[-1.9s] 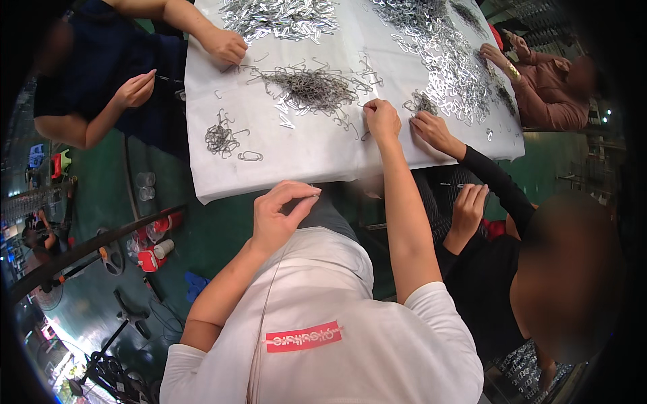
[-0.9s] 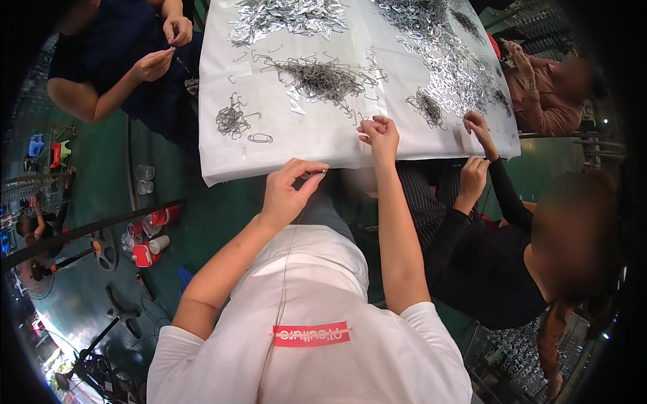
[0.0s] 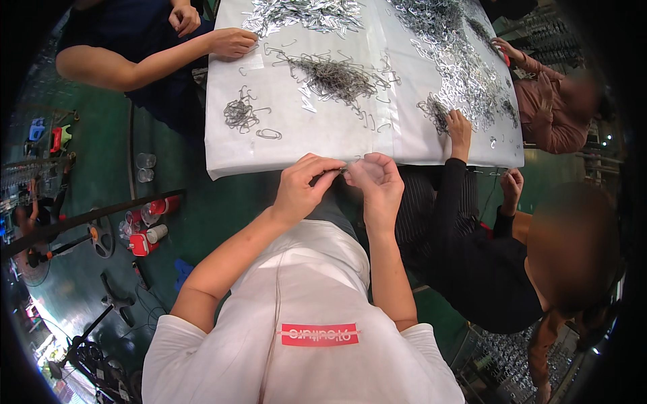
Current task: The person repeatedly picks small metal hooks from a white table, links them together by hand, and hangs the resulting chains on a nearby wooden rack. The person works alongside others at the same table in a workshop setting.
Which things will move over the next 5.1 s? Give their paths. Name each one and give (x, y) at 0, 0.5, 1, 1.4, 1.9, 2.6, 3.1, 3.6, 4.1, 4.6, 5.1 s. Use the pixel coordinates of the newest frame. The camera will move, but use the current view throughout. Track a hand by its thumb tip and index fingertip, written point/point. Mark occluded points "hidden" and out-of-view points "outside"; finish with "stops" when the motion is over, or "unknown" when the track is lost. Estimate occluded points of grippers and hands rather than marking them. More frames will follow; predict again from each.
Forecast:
chain of linked metal hooks and plates: (342, 170) (339, 171) (340, 168) (336, 167) (330, 180) (329, 190) (350, 184) (369, 180) (363, 217) (292, 340) outside
small flat metal plate: (308, 107) (310, 111) (314, 118) (339, 154) (331, 175) hidden hidden hidden hidden hidden hidden
small wire hook: hidden hidden hidden hidden hidden (361, 116) (367, 126) (374, 179) (388, 233) (301, 392) outside
left hand: (334, 173)/(340, 163) (309, 116)/(310, 110) (313, 117)/(311, 115) (335, 157)/(338, 150) (323, 177)/(328, 169) (320, 195)/(325, 186) (335, 183)/(340, 176) (352, 183)/(357, 169) (327, 177)/(339, 152) (274, 201)/(289, 199) (297, 325)/(304, 328)
right hand: (354, 165)/(365, 157) (346, 177)/(364, 176) (340, 173)/(354, 170) (335, 171)/(350, 168) (327, 184)/(341, 178) (366, 118)/(369, 119) (371, 121)/(371, 123) (380, 176)/(380, 173) (384, 236)/(391, 238) (304, 399)/(311, 403) outside

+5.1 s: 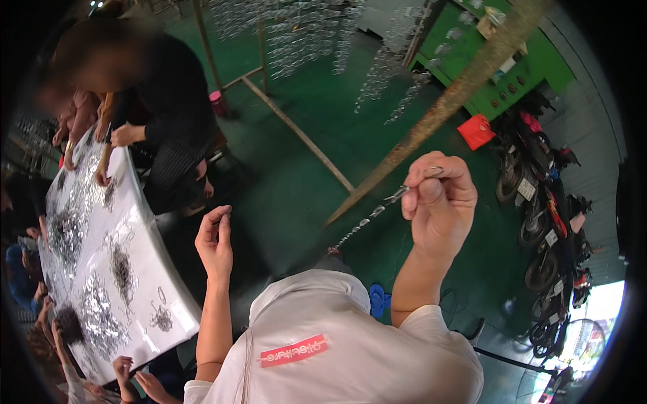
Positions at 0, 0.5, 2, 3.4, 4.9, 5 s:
chain of linked metal hooks and plates: (366, 219) (491, 161) (445, 34) (415, 89) stops
small wire hook: (421, 180) (505, 125) outside hidden hidden hidden
small wire hook: hidden hidden hidden (369, 132) (363, 228) (344, 225)
left hand: (225, 216)/(228, 208) (300, 180)/(302, 174) (311, 209)/(312, 204) (287, 226)/(287, 220) (260, 246)/(261, 243) (248, 251)/(249, 247)
right hand: (424, 180)/(427, 172) (510, 125)/(509, 118) outside (365, 135)/(368, 132) (369, 228)/(368, 227) (348, 224)/(348, 222)

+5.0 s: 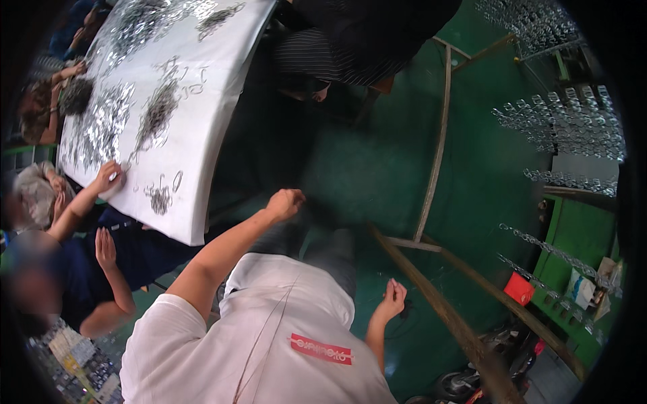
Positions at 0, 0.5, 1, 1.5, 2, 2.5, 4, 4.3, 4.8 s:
small wire hook: (387, 278) (394, 159) (391, 153) (389, 156) (387, 151) (382, 136) (222, 84) (219, 85) (221, 112)
small metal piece: hidden hidden hidden (292, 123) (330, 131) hidden (191, 115) hidden hidden
left hand: (299, 203)/(303, 199) (287, 151)/(287, 151) (275, 126)/(274, 125) (292, 124)/(293, 122) (329, 135)/(328, 132) (330, 134)/(328, 135) (199, 117)/(193, 119) (180, 139)/(177, 135) (188, 140)/(178, 131)
right hand: (390, 282)/(392, 280) (396, 163)/(396, 162) (395, 155)/(395, 154) (394, 159)/(393, 158) (391, 153)/(392, 152) (384, 139)/(386, 139) (228, 83)/(223, 78) (227, 86)/(221, 82) (229, 106)/(223, 103)

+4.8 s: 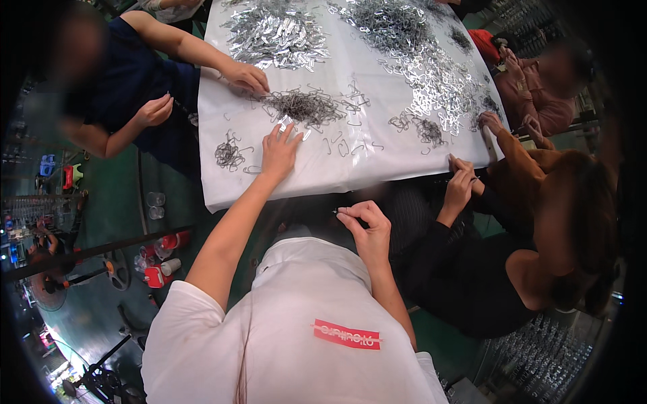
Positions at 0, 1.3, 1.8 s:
small wire hook: (336, 211) (284, 140) (292, 124)
left hand: (293, 146)/(299, 133) (281, 131)/(284, 128) (284, 121)/(284, 114)
right hand: (343, 215)/(344, 210) (286, 145)/(288, 140) (301, 130)/(303, 121)

